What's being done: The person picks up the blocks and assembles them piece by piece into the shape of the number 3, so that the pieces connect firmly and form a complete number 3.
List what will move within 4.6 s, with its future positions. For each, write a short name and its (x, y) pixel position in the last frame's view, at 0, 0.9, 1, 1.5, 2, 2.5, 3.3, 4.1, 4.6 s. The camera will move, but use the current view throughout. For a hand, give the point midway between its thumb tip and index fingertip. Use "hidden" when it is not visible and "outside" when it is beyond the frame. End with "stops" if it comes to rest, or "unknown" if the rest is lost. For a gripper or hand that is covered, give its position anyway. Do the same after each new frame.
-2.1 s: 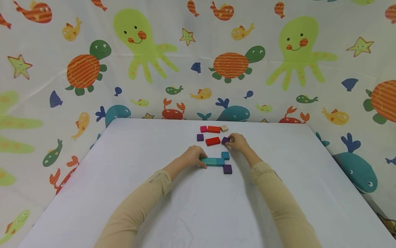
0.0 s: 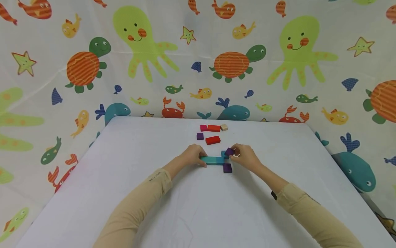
purple square block: (230, 152) (228, 165) (227, 166) (227, 175) stops
right hand: (227, 154) (225, 167) (225, 169) (225, 178) (225, 180) stops

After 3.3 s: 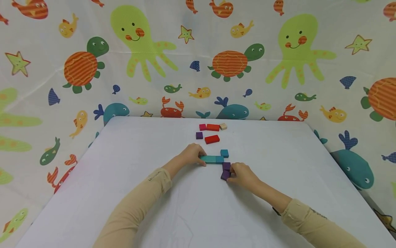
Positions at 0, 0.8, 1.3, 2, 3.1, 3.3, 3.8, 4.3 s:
left hand: (204, 161) (204, 161) (204, 161) (204, 161) (204, 159) (205, 157) (200, 142) (195, 132)
right hand: (225, 179) (226, 180) (227, 179) (227, 179) (225, 164) (224, 158) (218, 145) (215, 138)

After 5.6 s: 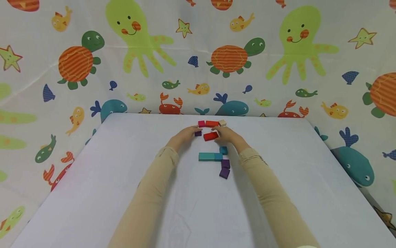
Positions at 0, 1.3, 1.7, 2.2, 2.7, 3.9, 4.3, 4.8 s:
purple square block: (198, 133) (198, 135) (198, 136) (198, 140) (197, 147) (195, 165) (195, 168) (194, 172)
red rectangular block: (211, 136) (212, 137) (212, 136) (212, 139) (214, 143) (213, 164) (212, 169) (210, 174)
left hand: (195, 133) (194, 137) (195, 137) (196, 141) (195, 149) (194, 168) (194, 171) (193, 174)
right hand: (210, 136) (210, 138) (212, 138) (212, 142) (214, 145) (214, 167) (212, 172) (210, 177)

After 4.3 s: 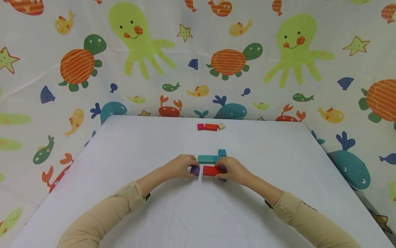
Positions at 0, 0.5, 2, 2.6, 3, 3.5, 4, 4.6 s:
red rectangular block: (212, 171) (210, 176) (210, 181) stops
left hand: (194, 173) (192, 176) (194, 180) stops
right hand: (211, 174) (209, 179) (209, 184) stops

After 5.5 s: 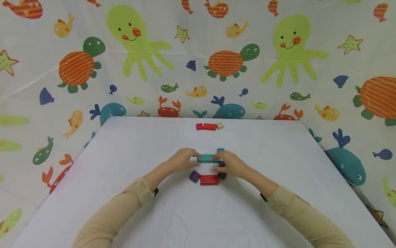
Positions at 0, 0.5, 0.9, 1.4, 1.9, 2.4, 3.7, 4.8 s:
right hand: (209, 166) (213, 159) (214, 157) (216, 157) (217, 153) (218, 143) (218, 128) (216, 125)

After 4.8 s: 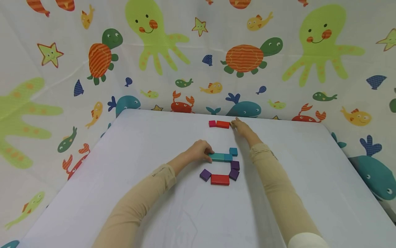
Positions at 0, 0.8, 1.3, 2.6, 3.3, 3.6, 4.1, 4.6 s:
beige square block: (233, 125) (235, 132) (234, 134) (232, 142) stops
right hand: (230, 123) (234, 130) (233, 133) (228, 141) stops

